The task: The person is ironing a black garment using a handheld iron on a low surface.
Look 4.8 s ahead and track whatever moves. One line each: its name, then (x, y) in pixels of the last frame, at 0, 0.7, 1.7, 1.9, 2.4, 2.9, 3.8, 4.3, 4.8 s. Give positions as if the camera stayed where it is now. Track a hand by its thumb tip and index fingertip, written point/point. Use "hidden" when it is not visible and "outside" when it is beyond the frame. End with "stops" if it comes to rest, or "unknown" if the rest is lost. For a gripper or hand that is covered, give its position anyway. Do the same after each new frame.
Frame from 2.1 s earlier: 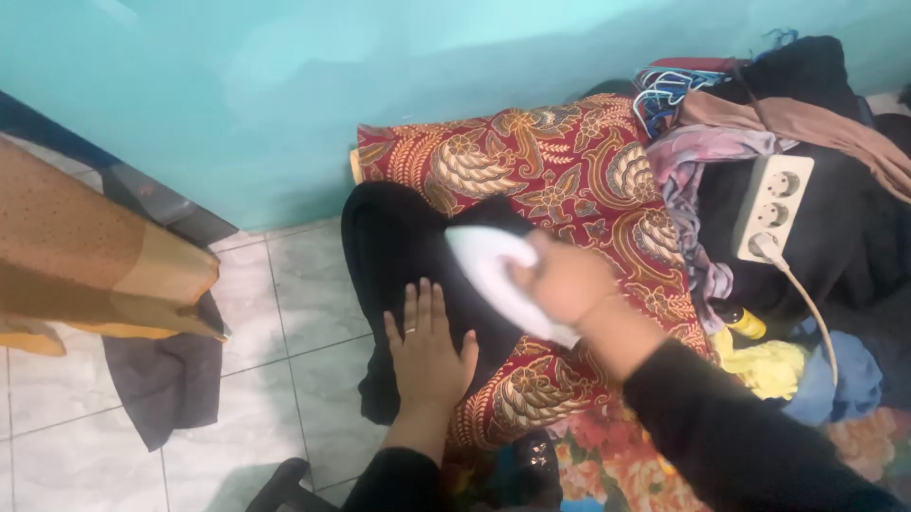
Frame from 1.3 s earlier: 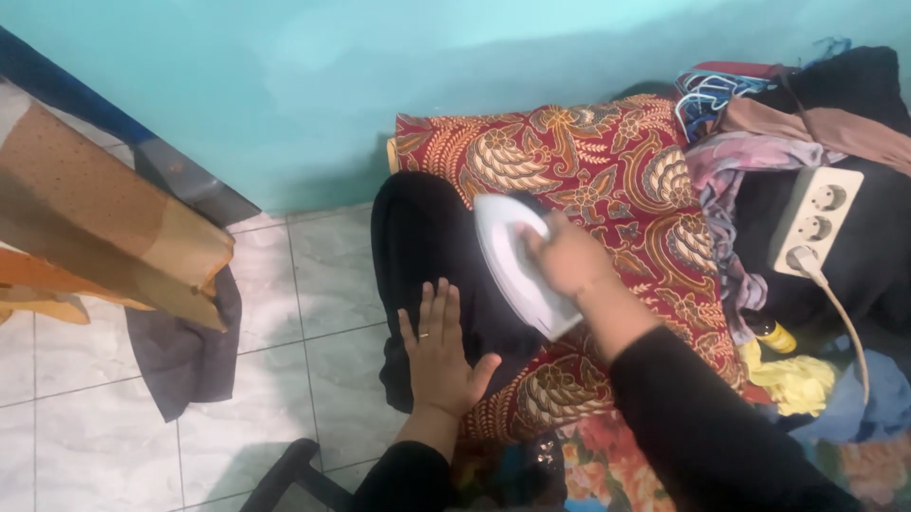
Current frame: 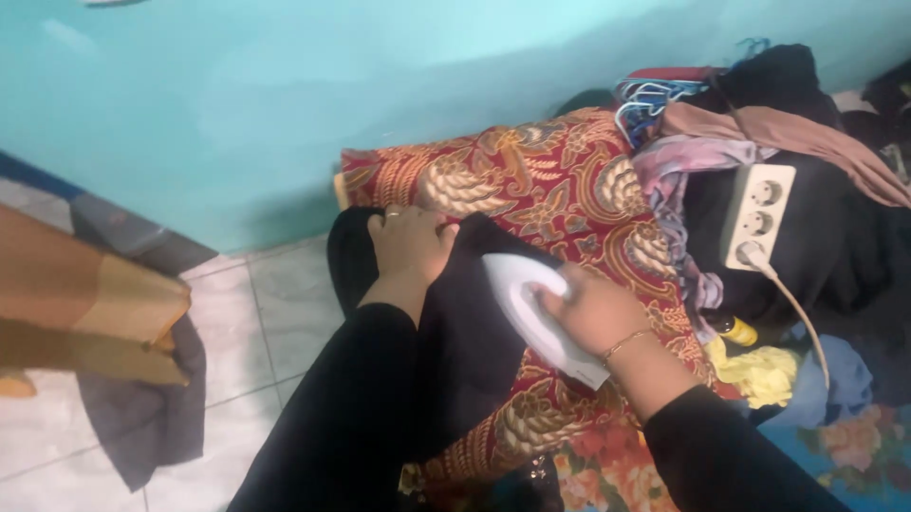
white clothes iron: (541, 316) (513, 275) (560, 239) (599, 212) (596, 233) stops
black garment: (448, 334) (449, 339) (431, 311) (415, 296) (374, 454) outside (315, 208) hidden hidden
left hand: (454, 226)/(438, 217) (424, 228)/(402, 232) (500, 384)/(475, 347) (454, 343)/(445, 331) outside/(360, 490) unknown
right hand: (535, 293)/(561, 276) (512, 260)/(534, 241) (558, 222)/(588, 212) (589, 188)/(622, 157) (381, 441)/(350, 398) (650, 291)/(589, 185) outside (536, 421)/(566, 365) (167, 320)/(279, 234)

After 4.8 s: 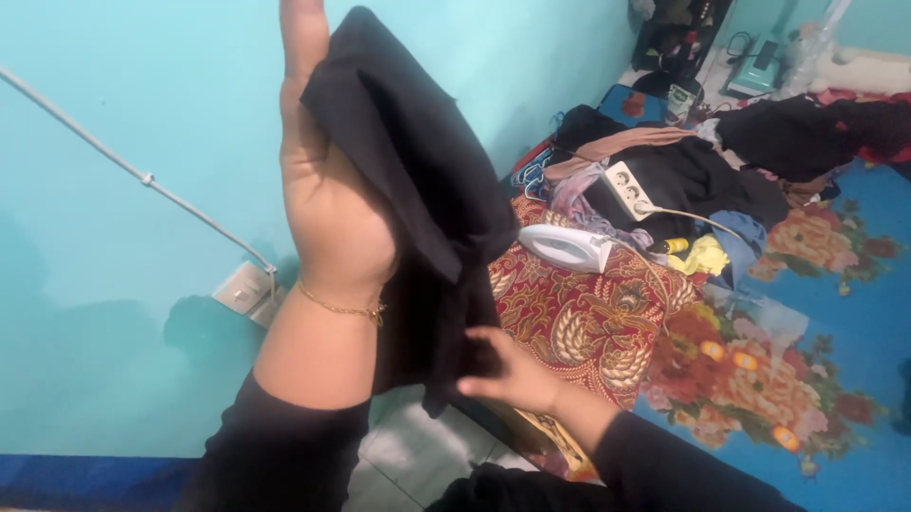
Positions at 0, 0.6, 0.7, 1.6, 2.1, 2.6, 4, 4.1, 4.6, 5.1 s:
black garment: (427, 228) (437, 307) (441, 302) (479, 263) (485, 266) (508, 269) (557, 343) (561, 343) (563, 351) (552, 356)
left hand: (354, 93)/(313, 35) (198, 167)/(212, 149) (198, 149)/(215, 140) (237, 97)/(216, 87) (222, 93)/(216, 84) (244, 120)/(241, 109) (428, 289)/(418, 296) (427, 301)/(411, 313) (419, 354)/(420, 360) (400, 360)/(389, 340)
right hand: (464, 396)/(465, 339) (607, 285)/(591, 291) (637, 262)/(615, 260) (697, 239)/(691, 213) (756, 219)/(751, 205) (818, 201)/(821, 185) (686, 268)/(696, 271) (686, 272)/(700, 271) (662, 316)/(671, 289) (668, 302)/(678, 280)

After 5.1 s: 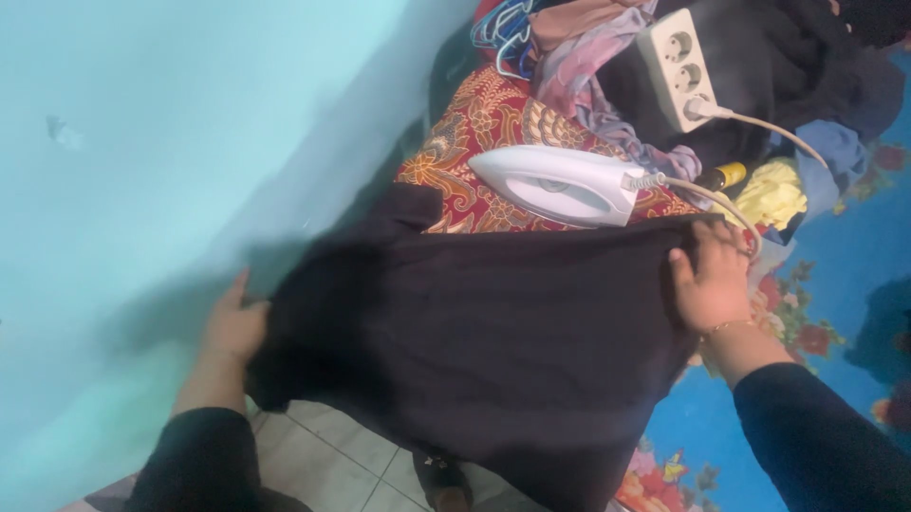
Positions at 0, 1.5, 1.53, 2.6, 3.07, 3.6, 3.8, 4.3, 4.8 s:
white clothes iron: (559, 186) (622, 293) (631, 282) (470, 268) (672, 264) (479, 383) (592, 365) (531, 365) (474, 278)
black garment: (498, 341) (518, 341) (513, 335) (499, 355) (515, 345) (501, 349) (500, 365) (498, 357) (496, 384)
left hand: (265, 303)/(246, 268) (480, 244)/(452, 235) (474, 239)/(442, 234) (388, 283)/(383, 260) (409, 279)/(405, 255) (330, 384)/(303, 389) (333, 390)/(313, 369) (414, 317)/(395, 282) (436, 325)/(385, 281)
right hand: (675, 256)/(698, 222) (619, 306)/(654, 285) (623, 294)/(659, 274) (460, 268)/(500, 246) (671, 257)/(711, 237) (472, 393)/(511, 363) (592, 358)/(632, 340) (532, 370)/(570, 343) (463, 271)/(504, 251)

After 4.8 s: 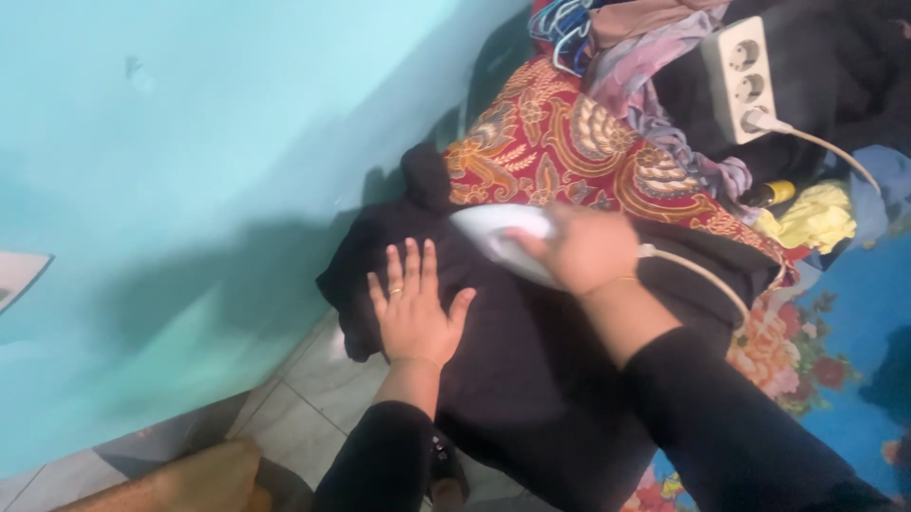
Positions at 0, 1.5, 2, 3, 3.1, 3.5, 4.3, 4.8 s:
white clothes iron: (518, 243) (701, 381) (632, 319) (578, 131) (577, 129) (597, 112) stops
black garment: (534, 348) (573, 308) (545, 313) (534, 307) (533, 307) (533, 311) (534, 354) (597, 320)
left hand: (472, 288)/(425, 241) (465, 284)/(428, 243) (464, 281)/(425, 239) (461, 277)/(413, 234) (462, 277)/(414, 234) (400, 237)/(365, 216) (244, 269)/(252, 256) (486, 176)/(467, 135)
right hand: (509, 235)/(550, 219) (710, 418)/(738, 389) (641, 341)/(663, 307) (572, 140)/(606, 93) (581, 134)/(600, 89) (629, 196)/(637, 157) (809, 354)/(778, 336) (837, 306)/(832, 303)

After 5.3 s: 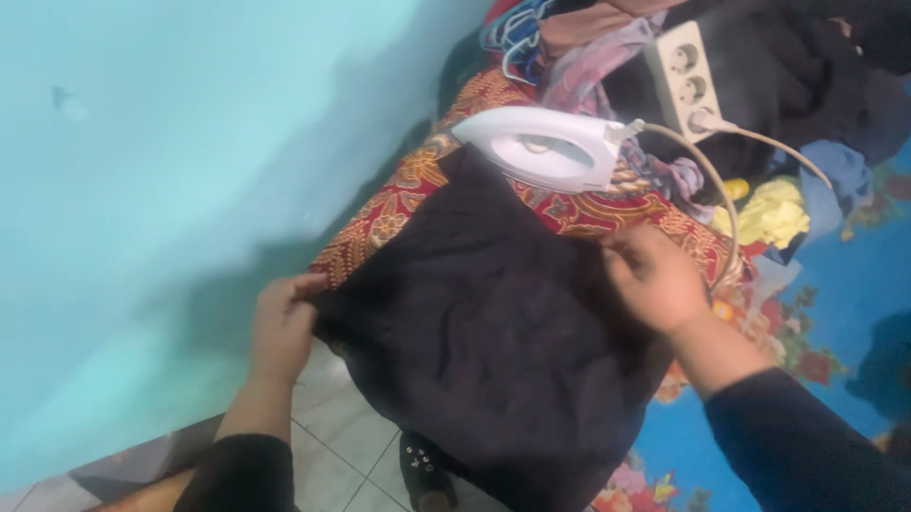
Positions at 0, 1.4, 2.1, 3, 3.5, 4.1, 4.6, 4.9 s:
white clothes iron: (542, 148) (514, 302) (419, 308) (492, 386) (522, 366) (433, 309) (443, 293) (402, 339)
black garment: (498, 334) (486, 346) (476, 373) (499, 347) (498, 343) (495, 366) stops
left hand: (307, 307)/(322, 282) (393, 257)/(380, 250) (321, 288)/(328, 292) (352, 300)/(346, 299) (349, 293)/(346, 291) (349, 292)/(348, 292) (349, 295)/(348, 294) (327, 277)/(324, 290)
right hand: (614, 259)/(614, 242) (516, 286)/(552, 279) (413, 298)/(449, 281) (500, 381)/(543, 366) (536, 360)/(568, 335) (422, 294)/(468, 291) (437, 270)/(487, 274) (400, 326)/(444, 313)

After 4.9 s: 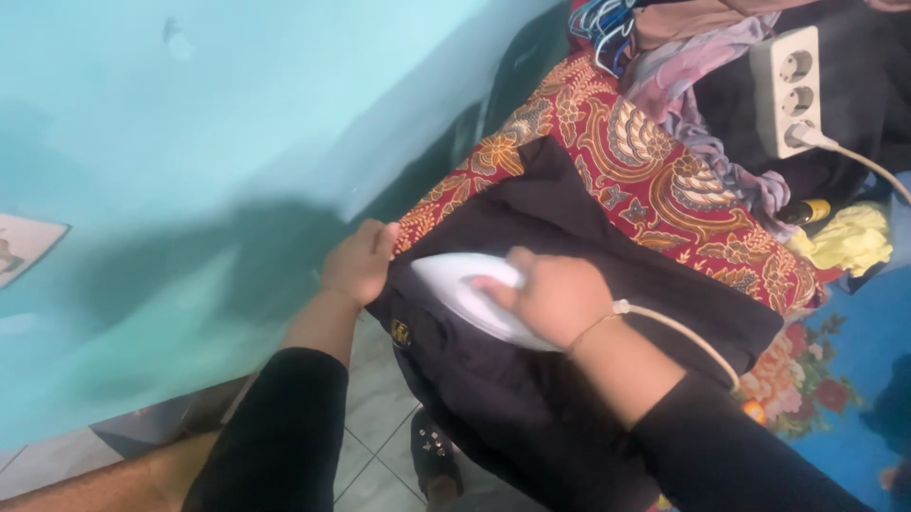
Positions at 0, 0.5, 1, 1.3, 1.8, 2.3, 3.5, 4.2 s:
white clothes iron: (484, 297) (575, 312) (572, 381) (686, 253) (734, 173) stops
black garment: (555, 334) (547, 332) (567, 315) (560, 322) (576, 342) (664, 317) (652, 353) (416, 283)
left hand: (393, 227)/(385, 240) (397, 228)/(384, 240) (476, 234)/(441, 202) (459, 231)/(438, 220) (510, 230)/(525, 193) (466, 329)/(466, 294) (430, 340)/(433, 290) (163, 149)/(204, 130)
right hand: (482, 284)/(521, 275) (572, 309)/(611, 287) (563, 404)/(593, 375) (680, 243)/(717, 232) (566, 227)/(564, 146) outside outside (703, 405)/(727, 302)

